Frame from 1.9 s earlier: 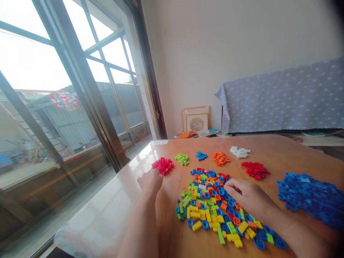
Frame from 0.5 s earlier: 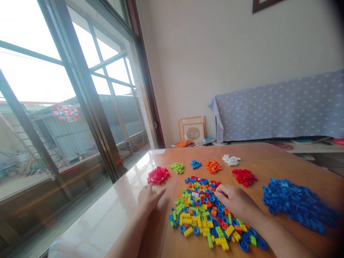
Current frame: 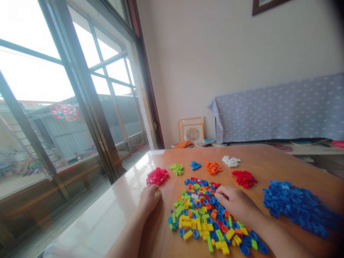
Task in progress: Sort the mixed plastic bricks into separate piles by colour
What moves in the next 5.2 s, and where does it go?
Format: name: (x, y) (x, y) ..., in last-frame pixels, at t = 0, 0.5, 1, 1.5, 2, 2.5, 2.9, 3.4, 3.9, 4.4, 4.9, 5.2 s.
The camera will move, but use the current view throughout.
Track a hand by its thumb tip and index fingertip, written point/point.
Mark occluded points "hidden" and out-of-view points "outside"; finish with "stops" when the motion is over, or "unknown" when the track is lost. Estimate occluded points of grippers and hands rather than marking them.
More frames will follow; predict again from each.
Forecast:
bunch of yellow bricks: (157, 192) (155, 191) (151, 195) stops
left hand: (158, 192)/(159, 190) (157, 193)/(159, 190) (147, 180)/(151, 184) (142, 178)/(147, 178) (164, 183)/(163, 177) (180, 178)/(182, 177) (183, 190)/(187, 189) (184, 192)/(186, 191) (183, 195)/(185, 196) (185, 196)/(189, 196) (185, 195)/(188, 197) (187, 196)/(193, 193)
right hand: (217, 193)/(220, 201) (217, 194)/(220, 201) (217, 193)/(220, 201) (217, 193)/(221, 201) (218, 194)/(224, 202) (220, 190)/(229, 200) (207, 210)/(203, 196) (212, 204)/(208, 198) (200, 214)/(196, 208) (206, 191)/(205, 187) (204, 189)/(204, 192) (196, 188)/(196, 183)

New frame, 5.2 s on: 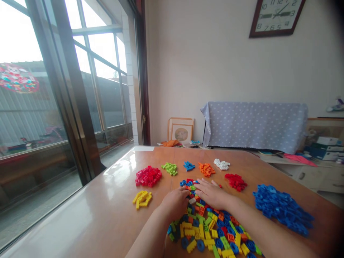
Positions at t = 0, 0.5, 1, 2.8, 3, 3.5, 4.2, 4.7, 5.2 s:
left hand: (188, 200)/(194, 196) (187, 199)/(189, 201) (187, 201)/(189, 199) (185, 200)/(186, 199) (182, 199)/(184, 199) (181, 198)/(184, 198) (193, 199)/(196, 196) (192, 196)/(196, 195) (201, 202)/(199, 197)
right hand: (197, 191)/(194, 185) (209, 181)/(208, 184) (206, 183)/(206, 185) (177, 162)/(177, 163) (181, 163)/(181, 164) (210, 193)/(206, 189) (221, 203)/(214, 203) (233, 196)/(229, 196) (230, 199)/(228, 199)

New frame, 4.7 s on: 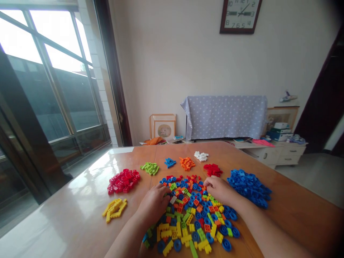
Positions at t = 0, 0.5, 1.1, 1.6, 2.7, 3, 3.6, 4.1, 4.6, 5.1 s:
left hand: (169, 197)/(173, 194) (177, 201)/(176, 195) (178, 205)/(179, 194) (179, 204)/(180, 195) (178, 204)/(180, 194) (182, 207)/(179, 191) (183, 210)/(182, 191) (176, 195)/(178, 197) stops
right hand: (209, 187)/(206, 188) (206, 191)/(205, 191) (203, 192)/(205, 195) (216, 173)/(216, 175) (240, 171)/(236, 169) (215, 174)/(213, 175) (191, 207)/(185, 195) (194, 192)/(190, 191) (196, 190)/(192, 189) (207, 185)/(204, 185)

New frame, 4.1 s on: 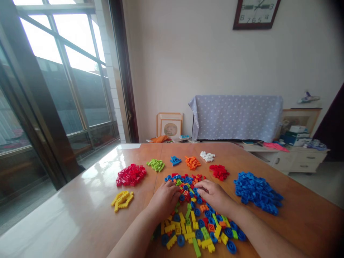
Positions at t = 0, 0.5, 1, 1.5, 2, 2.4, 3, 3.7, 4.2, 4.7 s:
left hand: (181, 192)/(183, 195) (180, 192)/(183, 195) (179, 192)/(182, 194) (178, 190)/(181, 192) (179, 191)/(182, 194) (179, 191)/(182, 194) (179, 191)/(181, 195) (178, 191)/(181, 192) (174, 192)/(177, 190) (175, 192)/(176, 190)
right hand: (199, 190)/(194, 189) (201, 189)/(197, 188) (213, 185)/(209, 185) (212, 196)/(210, 194) (210, 196)/(209, 193) (211, 195)/(209, 192) (212, 190)/(211, 190) (207, 174)/(205, 174) (195, 161)/(196, 162) unknown

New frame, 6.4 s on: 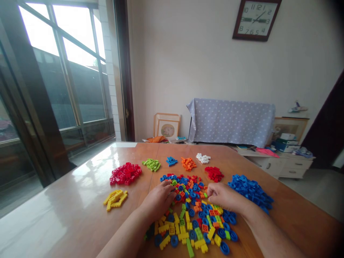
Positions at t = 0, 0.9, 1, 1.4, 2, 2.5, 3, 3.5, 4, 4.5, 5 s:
small lime green brick: hidden hidden hidden hidden (176, 182) (164, 178) (156, 167) (154, 167) hidden hidden hidden
left hand: (177, 192)/(178, 191) (173, 191)/(177, 189) (174, 191)/(177, 189) (176, 191)/(180, 189) (177, 185)/(176, 187) (162, 179)/(161, 179) (147, 178)/(146, 177) (145, 177)/(145, 180) (150, 178)/(149, 177) (158, 179)/(157, 177) (166, 182)/(167, 180)
right hand: (212, 199)/(211, 198) (209, 196)/(207, 195) (208, 196)/(206, 195) (200, 190)/(200, 190) (178, 186)/(176, 185) (166, 178)/(166, 179) (159, 169)/(159, 169) (156, 167)/(156, 167) (169, 169)/(168, 170) (195, 193)/(194, 194) (188, 209)/(181, 209)

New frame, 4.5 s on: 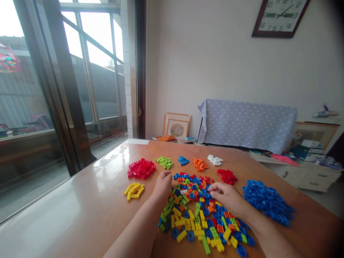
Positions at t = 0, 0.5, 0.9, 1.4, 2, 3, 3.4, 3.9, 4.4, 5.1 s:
small white brick: (184, 191) (184, 191) (184, 191) hidden hidden hidden hidden (194, 189) (207, 178) hidden
left hand: (173, 176)/(172, 174) (182, 179)/(182, 178) (182, 180)/(184, 180) (182, 189)/(186, 185) (180, 185)/(186, 182) (193, 192)/(195, 186) (195, 192)/(196, 190) (191, 192)/(194, 182) (186, 183)/(184, 177) (181, 181)/(179, 177)
right hand: (211, 193)/(209, 194) (204, 207)/(197, 206) (207, 201)/(201, 200) (212, 196)/(207, 194) (203, 199)/(197, 196) (200, 186)/(196, 190) (197, 189)/(194, 190) (198, 190)/(195, 188) (207, 179)/(206, 178) (206, 166)/(207, 164)

